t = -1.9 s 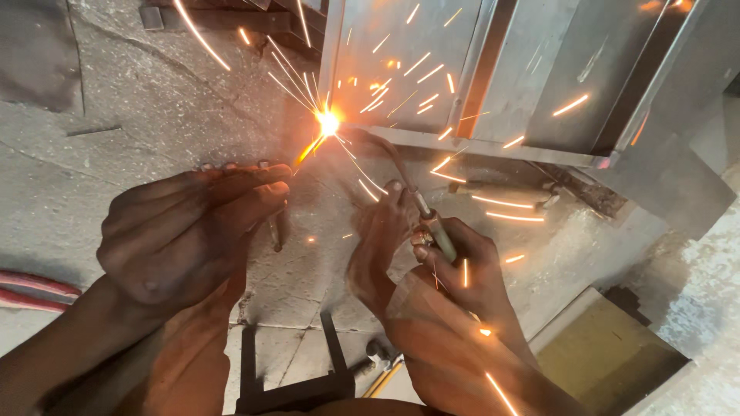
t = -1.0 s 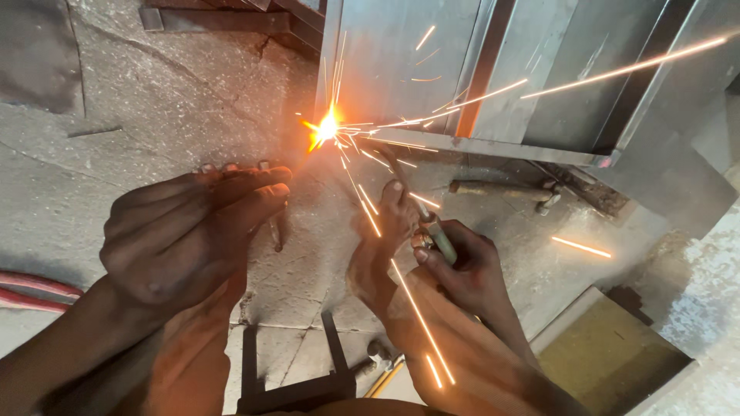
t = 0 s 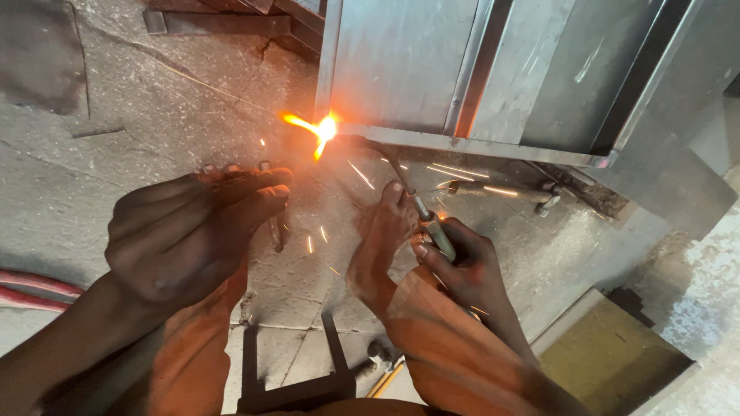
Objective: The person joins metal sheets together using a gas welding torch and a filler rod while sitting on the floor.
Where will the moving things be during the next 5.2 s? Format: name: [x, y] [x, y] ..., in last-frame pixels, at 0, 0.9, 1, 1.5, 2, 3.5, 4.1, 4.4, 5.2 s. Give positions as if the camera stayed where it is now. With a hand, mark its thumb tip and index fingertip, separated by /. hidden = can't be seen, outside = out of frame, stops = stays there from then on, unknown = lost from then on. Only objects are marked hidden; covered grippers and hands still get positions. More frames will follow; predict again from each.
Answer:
gas welding torch: [422, 209] [421, 205] [422, 205] [427, 202] [427, 208] [441, 280] [466, 264] [471, 264] [474, 262]
thin filler rod: [296, 169] [299, 163] [299, 162] [257, 154] [204, 119] [441, 20] [451, 210] [449, 213] [444, 209]
left hand: [263, 199]/[276, 186] [265, 194]/[281, 181] [260, 191]/[279, 179] [230, 168]/[236, 161] [161, 127]/[151, 127] outside [409, 230]/[438, 219] [415, 227]/[435, 220] [414, 229]/[431, 220]
right hand: [420, 249]/[421, 233] [417, 246]/[419, 229] [417, 246]/[419, 229] [420, 241]/[423, 224] [421, 245]/[422, 227] [467, 308]/[458, 301] [458, 285]/[471, 274] [458, 281]/[473, 273] [456, 279]/[473, 272]

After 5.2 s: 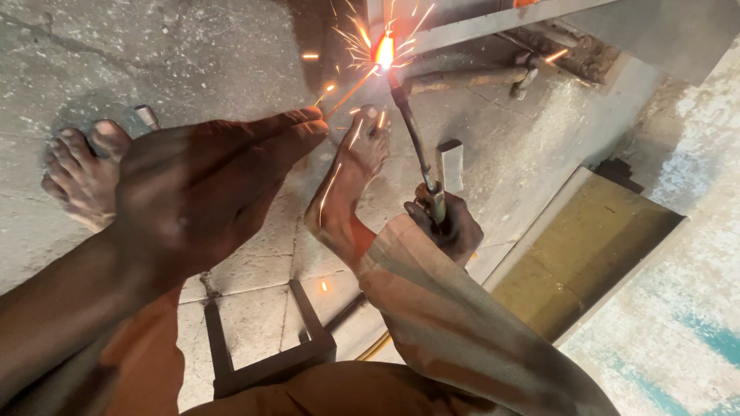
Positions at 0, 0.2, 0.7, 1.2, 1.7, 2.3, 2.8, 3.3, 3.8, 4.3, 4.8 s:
thin filler rod: [335, 109] [331, 107] [320, 101] [310, 105] [306, 104] [307, 106] [307, 108] [308, 104] [310, 100] [309, 97] hidden
sheet metal panel with raised rim: [474, 12] [474, 12] [474, 12] [474, 12] [474, 12] [474, 12] [474, 12] [474, 12] [474, 12] [474, 12] outside
left hand: [294, 150]/[311, 131] [287, 146]/[304, 127] [275, 146]/[294, 119] [270, 143]/[282, 124] [276, 147]/[283, 121] [279, 151]/[283, 126] [281, 153]/[283, 124] [280, 150]/[287, 124] [278, 149]/[284, 121] [274, 135]/[280, 117] [259, 138]/[274, 94]

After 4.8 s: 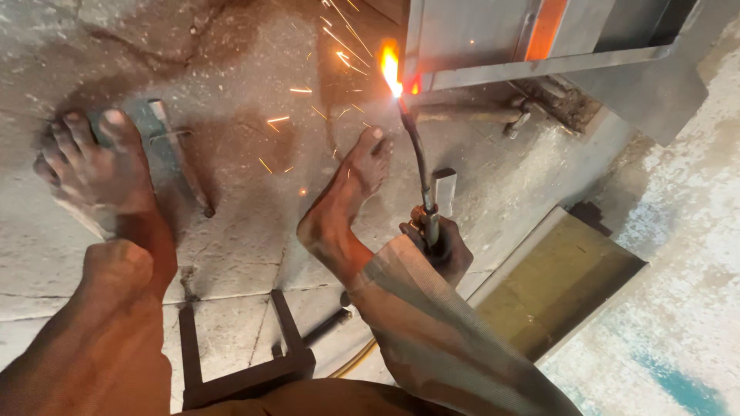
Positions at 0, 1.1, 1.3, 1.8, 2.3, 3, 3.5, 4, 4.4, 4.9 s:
gas welding torch: [427, 199] [402, 128] [384, 148] [386, 145] [384, 144] [388, 146] [387, 147] [387, 149] [385, 146] [381, 147]
sheet metal panel with raised rim: [543, 35] outside outside stops
left hand: [310, 149]/[330, 116] [150, 105]/[137, 69] outside outside outside outside outside outside outside outside
right hand: [412, 230]/[425, 214] [403, 179]/[402, 176] [385, 197]/[384, 194] [385, 193]/[383, 193] [384, 193]/[383, 193] [386, 194]/[385, 190] [384, 195]/[383, 191] [384, 194]/[383, 189] [385, 196]/[381, 185] [377, 195]/[377, 189]

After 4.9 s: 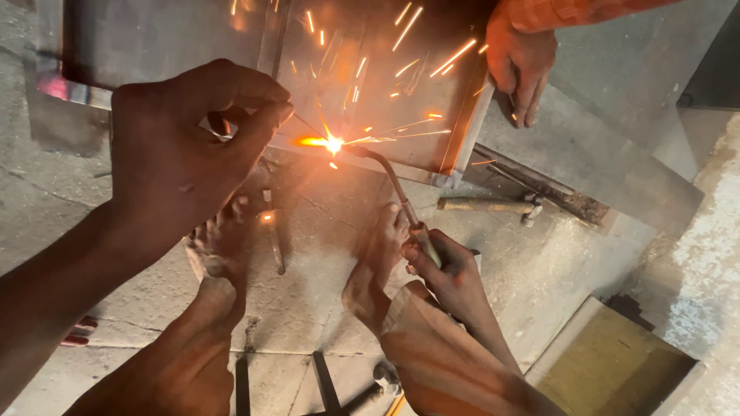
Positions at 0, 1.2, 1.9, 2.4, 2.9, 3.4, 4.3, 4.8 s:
left hand: [283, 100]/[275, 90] [280, 106]/[274, 96] [279, 110]/[278, 101] [278, 107]/[273, 99] [280, 112]/[276, 105] [282, 109]/[275, 98] stops
right hand: [407, 252]/[407, 248] [400, 267]/[406, 239] stops

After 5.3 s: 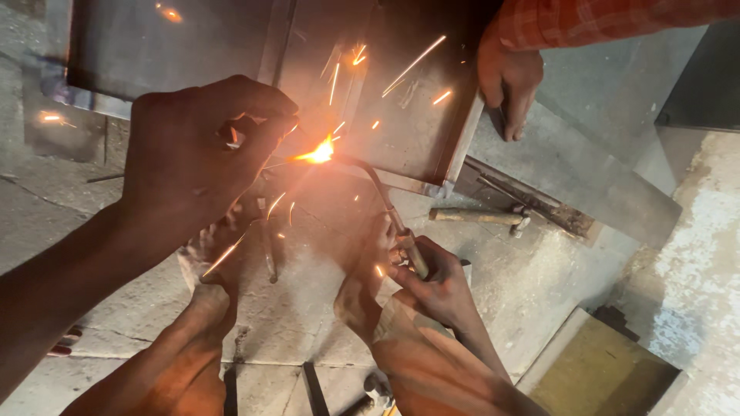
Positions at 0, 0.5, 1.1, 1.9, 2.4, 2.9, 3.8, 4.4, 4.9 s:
gas welding torch: [397, 221] [396, 221] [395, 220] [394, 222] [407, 222] [378, 215] stops
thin filler rod: [299, 128] [300, 126] [299, 126] [296, 131] [258, 108] [250, 130] [245, 122] stops
left hand: [287, 116]/[283, 108] [286, 115]/[281, 106] [286, 116]/[284, 108] [289, 117]/[287, 111] [230, 97]/[222, 95] [223, 122]/[217, 112] [220, 121]/[216, 108] [216, 119]/[214, 113] [213, 121]/[212, 115]
right hand: [392, 269]/[395, 246] [390, 269]/[393, 245] [389, 269]/[392, 244] [389, 270]/[392, 248] [398, 264]/[400, 243] [381, 256]/[381, 239] [381, 252]/[383, 245] stops

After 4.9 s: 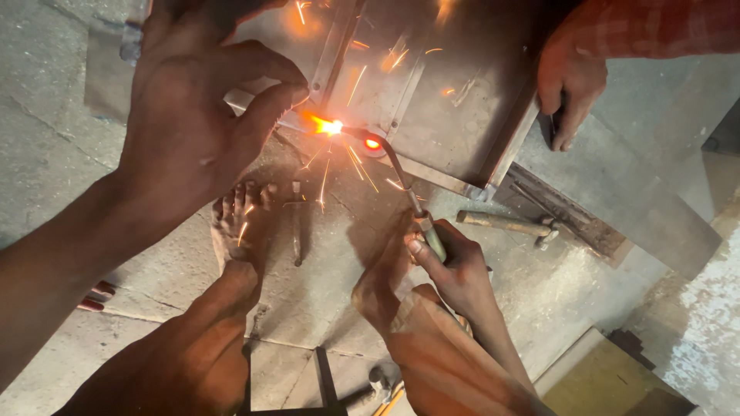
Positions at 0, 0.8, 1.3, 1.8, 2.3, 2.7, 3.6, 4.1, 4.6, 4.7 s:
thin filler rod: [313, 104] [302, 109] [303, 98] [304, 87] hidden hidden [311, 84] [307, 87] stops
left hand: [282, 97]/[282, 91] [282, 105]/[281, 93] [263, 76]/[261, 46] [288, 78]/[284, 67] [289, 83]/[282, 62] [277, 85]/[269, 68] [289, 84]/[285, 68] stops
right hand: [411, 243]/[417, 243] [408, 251]/[410, 238] [404, 235]/[407, 208] [408, 232]/[406, 217] [408, 235]/[409, 218] [409, 234]/[415, 212] [412, 252]/[416, 225] stops

